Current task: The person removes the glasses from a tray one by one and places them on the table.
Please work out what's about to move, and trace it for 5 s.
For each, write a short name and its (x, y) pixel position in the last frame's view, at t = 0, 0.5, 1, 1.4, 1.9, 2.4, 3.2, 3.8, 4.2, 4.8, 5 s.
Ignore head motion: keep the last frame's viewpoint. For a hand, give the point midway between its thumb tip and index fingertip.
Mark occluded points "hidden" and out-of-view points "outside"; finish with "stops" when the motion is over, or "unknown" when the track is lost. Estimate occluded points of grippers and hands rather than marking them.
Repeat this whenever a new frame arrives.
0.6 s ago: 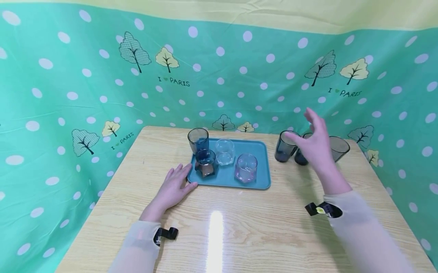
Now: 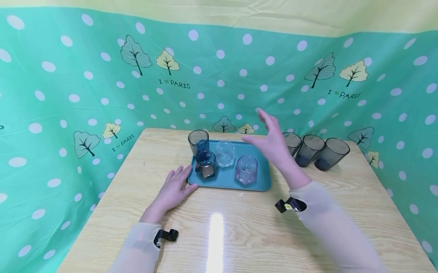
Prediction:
right hand: (249, 122) (223, 126) (210, 130) (203, 131) (197, 135) (195, 137) stops

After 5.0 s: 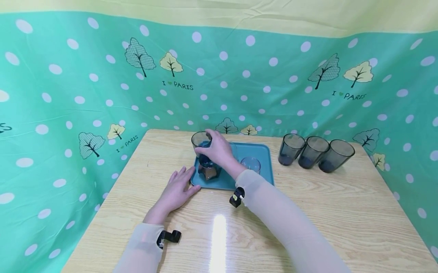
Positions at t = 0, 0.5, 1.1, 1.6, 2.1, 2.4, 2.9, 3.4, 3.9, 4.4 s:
tall smoky gray glass mug: (202, 144) (203, 142) (202, 134) (208, 130) (221, 131) (228, 133) (244, 137) (262, 142) (287, 146) (310, 152)
right hand: (197, 139) (198, 136) (196, 125) (204, 120) (216, 119) (224, 122) (241, 127) (260, 132) (289, 135) (314, 141)

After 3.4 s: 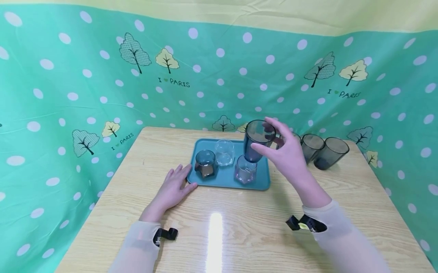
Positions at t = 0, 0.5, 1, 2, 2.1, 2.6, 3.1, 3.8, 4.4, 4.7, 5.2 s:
tall smoky gray glass mug: (259, 140) (284, 144) (306, 150) (335, 163) (338, 163) (349, 166) (357, 168) (360, 162) (357, 158) stops
right hand: (257, 130) (285, 133) (310, 139) (341, 151) (345, 152) (356, 155) (369, 156) (373, 151) (369, 148) (368, 147) (366, 147)

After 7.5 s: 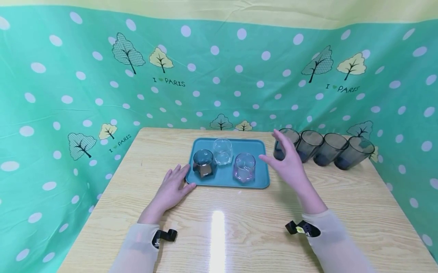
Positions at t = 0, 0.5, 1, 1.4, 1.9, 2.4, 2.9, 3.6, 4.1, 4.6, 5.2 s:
short pink faceted glass: (244, 168) (244, 168) (244, 168) (244, 168) (244, 168) (245, 167) (245, 167) (247, 166) (252, 164) (264, 163) (277, 162)
right hand: (266, 142) (254, 149) (247, 157) (243, 162) (242, 164) (241, 166) (242, 166) (243, 164) (249, 162) (262, 160) (275, 159)

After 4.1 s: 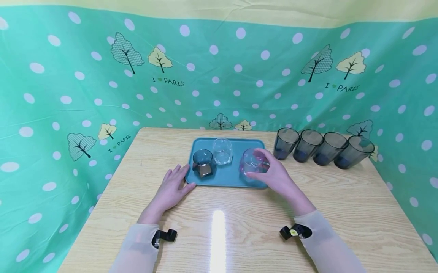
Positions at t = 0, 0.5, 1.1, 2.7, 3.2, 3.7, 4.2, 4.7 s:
short pink faceted glass: (252, 164) (264, 162) (277, 162) (286, 164) stops
right hand: (248, 162) (261, 160) (275, 158) (285, 162) (285, 163) (286, 163) stops

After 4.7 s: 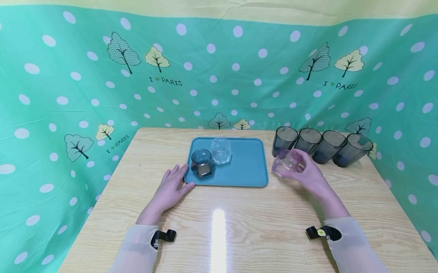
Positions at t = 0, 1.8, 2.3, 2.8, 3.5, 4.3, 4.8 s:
right hand: (288, 160) (235, 141) (226, 142) (220, 144) (218, 147) stops

